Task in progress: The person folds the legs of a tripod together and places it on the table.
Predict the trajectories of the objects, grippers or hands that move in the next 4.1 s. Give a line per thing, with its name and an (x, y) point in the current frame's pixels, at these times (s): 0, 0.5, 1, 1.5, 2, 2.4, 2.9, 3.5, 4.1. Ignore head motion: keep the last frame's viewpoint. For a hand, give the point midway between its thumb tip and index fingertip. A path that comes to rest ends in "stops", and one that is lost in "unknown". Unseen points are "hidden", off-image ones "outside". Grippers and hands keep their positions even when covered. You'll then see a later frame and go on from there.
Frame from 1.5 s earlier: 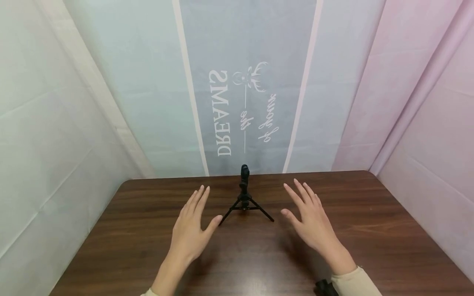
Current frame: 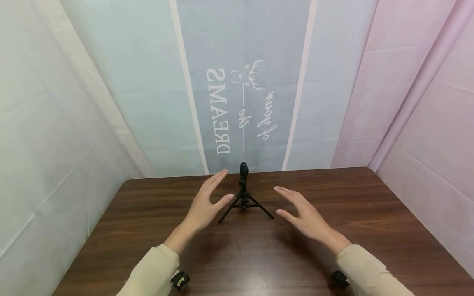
left hand: (233, 184) (235, 177) (240, 171) (246, 169) (252, 170) (253, 173) (252, 173) (250, 171) (247, 171)
right hand: (281, 202) (280, 202) (277, 200) (272, 206) (272, 212) (270, 216) (271, 218) (267, 220) (266, 219)

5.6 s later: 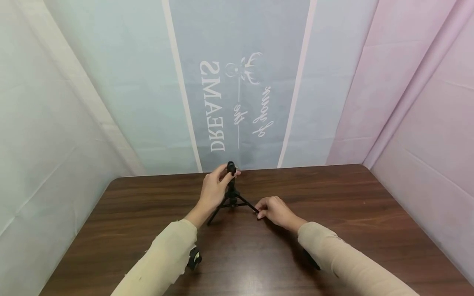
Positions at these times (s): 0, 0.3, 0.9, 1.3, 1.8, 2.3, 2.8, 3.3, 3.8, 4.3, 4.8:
right hand: (259, 217) (258, 217) (260, 217) (260, 216) (260, 215) (259, 215) (258, 215) (257, 213) (256, 213) (254, 212) (253, 210)

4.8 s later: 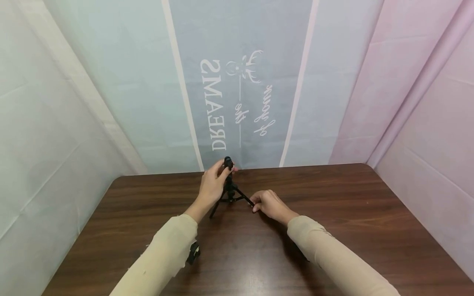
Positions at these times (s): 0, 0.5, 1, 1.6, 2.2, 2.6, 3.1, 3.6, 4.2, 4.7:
black mini tripod: (230, 186) (229, 184) (227, 183) (230, 181) (230, 180) (231, 179) (228, 177) (227, 184) (232, 190) (238, 198)
left hand: (237, 166) (234, 165) (234, 165) (235, 163) (238, 163) (236, 163) (221, 158) (212, 174) (211, 193) (217, 203)
right hand: (254, 210) (251, 207) (249, 206) (245, 205) (244, 204) (244, 201) (249, 199) (259, 198) (269, 192) (274, 199)

